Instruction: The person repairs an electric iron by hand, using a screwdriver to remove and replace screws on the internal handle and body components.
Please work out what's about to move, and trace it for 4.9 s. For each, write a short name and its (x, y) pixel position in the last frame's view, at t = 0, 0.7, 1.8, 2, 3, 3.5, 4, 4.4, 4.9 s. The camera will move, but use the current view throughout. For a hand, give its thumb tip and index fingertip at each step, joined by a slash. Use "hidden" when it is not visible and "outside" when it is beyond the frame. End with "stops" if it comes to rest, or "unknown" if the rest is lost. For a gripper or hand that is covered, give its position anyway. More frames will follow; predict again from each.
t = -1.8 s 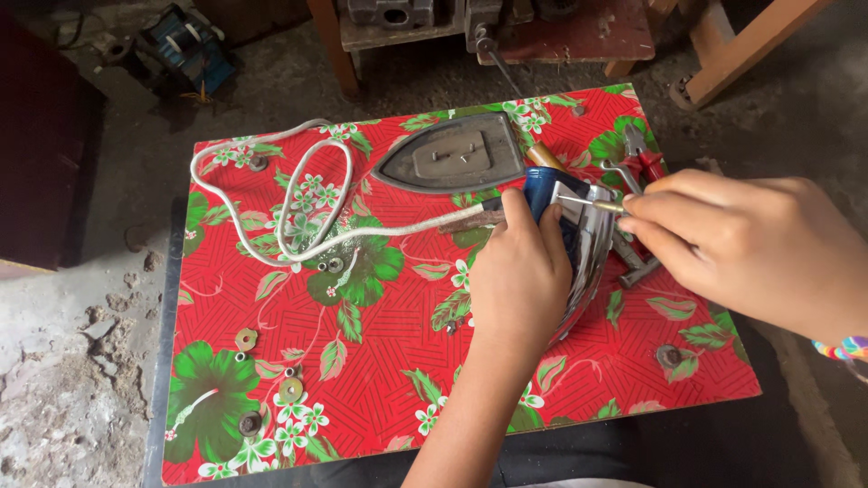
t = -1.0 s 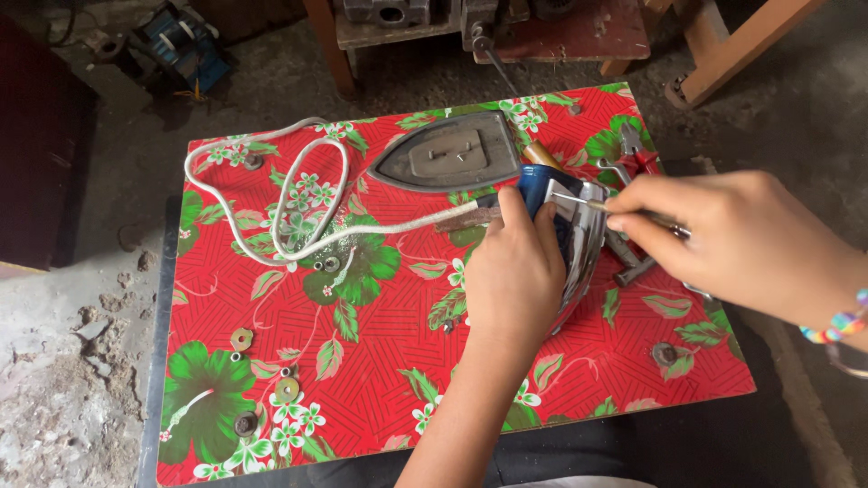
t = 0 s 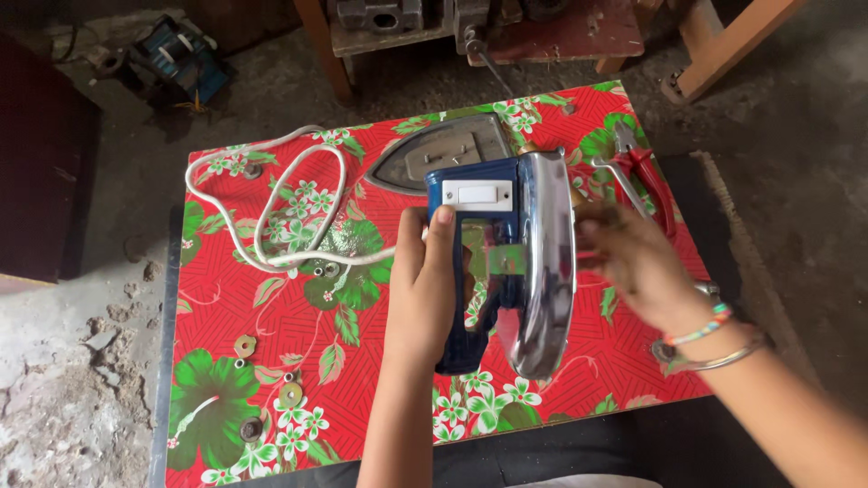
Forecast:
blue and chrome electric iron: (505, 264) (460, 289) (478, 293) (484, 305) (486, 322) (482, 320) (484, 326) (487, 303) (454, 251)
screwdriver: (586, 206) (548, 250) hidden hidden (591, 300) stops
small screw: (456, 160) (456, 160) (456, 160) (456, 160) (456, 160) (454, 160) (451, 159) (481, 229) hidden
left hand: (442, 212)/(451, 230) (399, 249)/(412, 269) (456, 248)/(435, 256) (465, 260)/(449, 262) (452, 310)/(418, 281) (453, 314)/(412, 280) (453, 317)/(412, 282) (451, 295)/(409, 273) (437, 255)/(392, 241)
right hand: (592, 231)/(579, 206) (538, 260)/(515, 247) (534, 318)/(520, 323) (541, 320)/(527, 311) (533, 231)/(519, 210) (453, 165)/(460, 160) (460, 161)/(460, 156) (500, 238)/(491, 226) (471, 286)/(471, 273)

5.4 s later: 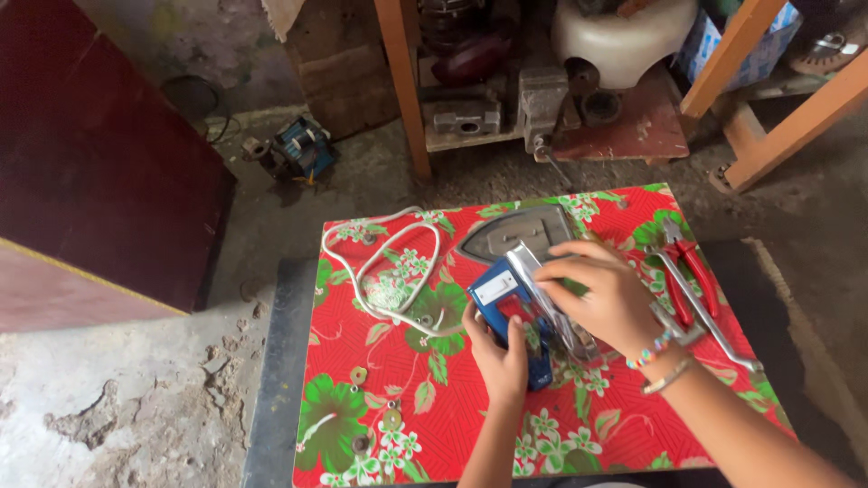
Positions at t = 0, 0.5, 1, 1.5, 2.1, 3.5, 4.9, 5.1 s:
blue and chrome electric iron: (533, 314) (538, 323) (551, 323) (555, 319) (536, 308) (556, 315) (567, 318) (567, 320)
screwdriver: (643, 367) (643, 367) (643, 367) (643, 367) hidden (642, 262) (618, 285) (618, 284)
left hand: (514, 317)/(474, 297) (523, 321)/(485, 302) (531, 325)/(494, 299) (534, 327)/(477, 294) (534, 332)/(483, 289) (533, 330)/(492, 298) (556, 348)/(504, 290) (556, 347)/(504, 291)
right hand: (544, 283)/(542, 272) (521, 276)/(516, 275) (527, 272)/(517, 268) (540, 291)/(528, 282) (538, 328)/(522, 284) (642, 280)/(634, 260) (636, 300)/(625, 288) (637, 298)/(627, 285)

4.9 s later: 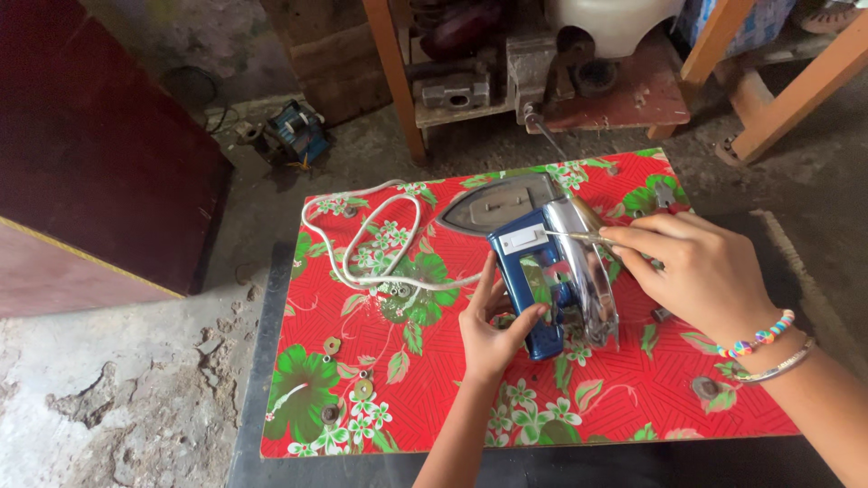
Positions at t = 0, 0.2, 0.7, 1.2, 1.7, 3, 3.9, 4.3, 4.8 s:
screwdriver: (610, 243) (611, 242) (608, 239) (596, 229) (592, 229) (600, 237) (587, 235) (573, 234) (558, 231)
right hand: (620, 248)/(608, 235) (622, 246)/(610, 232) (622, 244)/(606, 232) (615, 231)/(599, 223) (611, 234)/(598, 224) (597, 248)/(581, 232) (589, 242)/(579, 228) (584, 238)/(570, 221) (576, 230)/(568, 227)

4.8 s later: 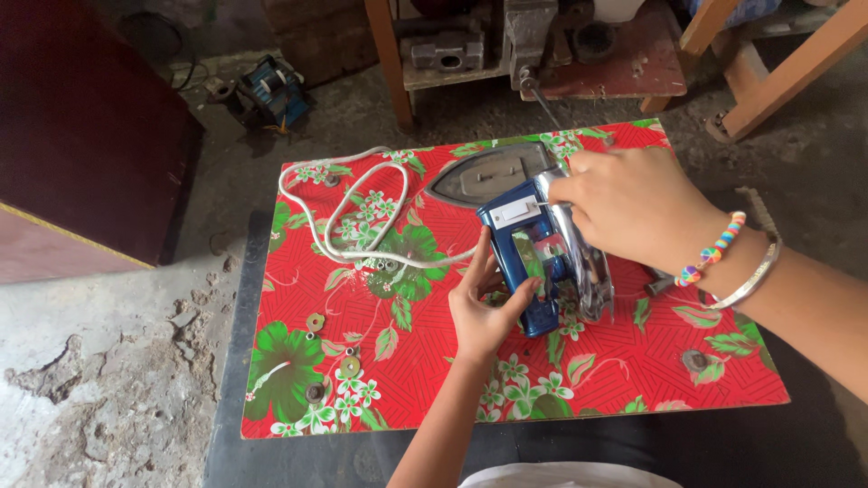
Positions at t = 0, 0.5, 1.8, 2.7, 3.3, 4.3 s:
screwdriver: (559, 202) (553, 204) (586, 202) (559, 200) (552, 201) (571, 203)
right hand: (574, 202)/(566, 200) (587, 209)/(575, 204) (598, 205)/(576, 198) (593, 208)/(571, 202) (588, 213)/(558, 203) (593, 208)/(566, 203)

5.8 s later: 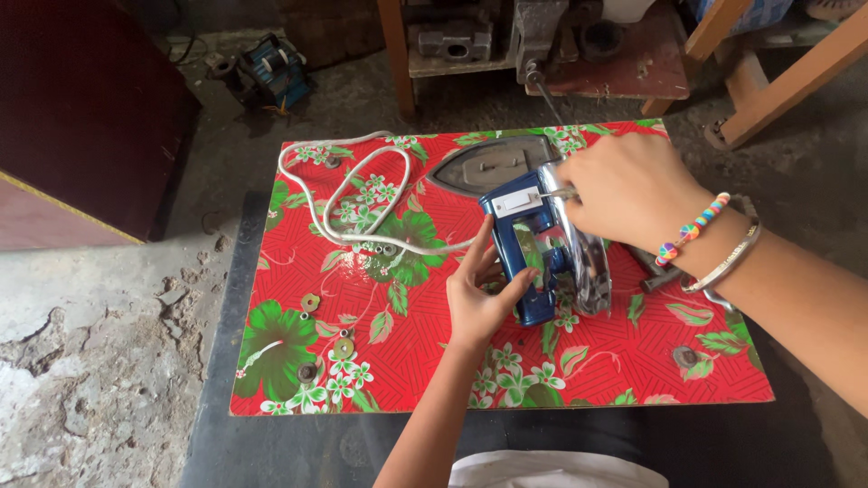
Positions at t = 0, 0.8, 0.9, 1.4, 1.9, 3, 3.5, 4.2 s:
right hand: (576, 201)/(566, 186) (592, 197)/(584, 194) (586, 199)/(586, 196) (603, 194)/(582, 182) (602, 199)/(579, 192) (588, 200)/(570, 191) (574, 207)/(587, 201) (583, 200)/(591, 180)

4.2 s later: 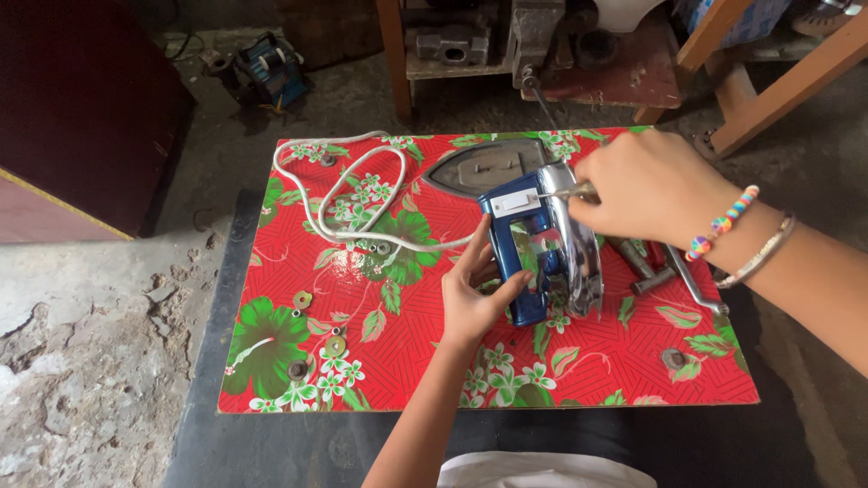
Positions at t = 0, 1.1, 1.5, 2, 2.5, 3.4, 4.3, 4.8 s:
screwdriver: (576, 191) (577, 198) (558, 199) (566, 194) (557, 190) (557, 186) (566, 197) (597, 201)
left hand: (527, 278)/(484, 213) (527, 278)/(485, 213) (528, 280)/(486, 214) (529, 282)/(493, 215) (527, 278)/(503, 218) (525, 278)/(492, 212) (520, 277)/(480, 208) (516, 274)/(475, 212)
right hand: (578, 202)/(586, 183) (589, 202)/(577, 195) (585, 206)/(572, 199) (573, 201)/(603, 191) (578, 193)/(564, 183) (573, 196)/(572, 191) (579, 202)/(557, 189) (607, 216)/(589, 197)

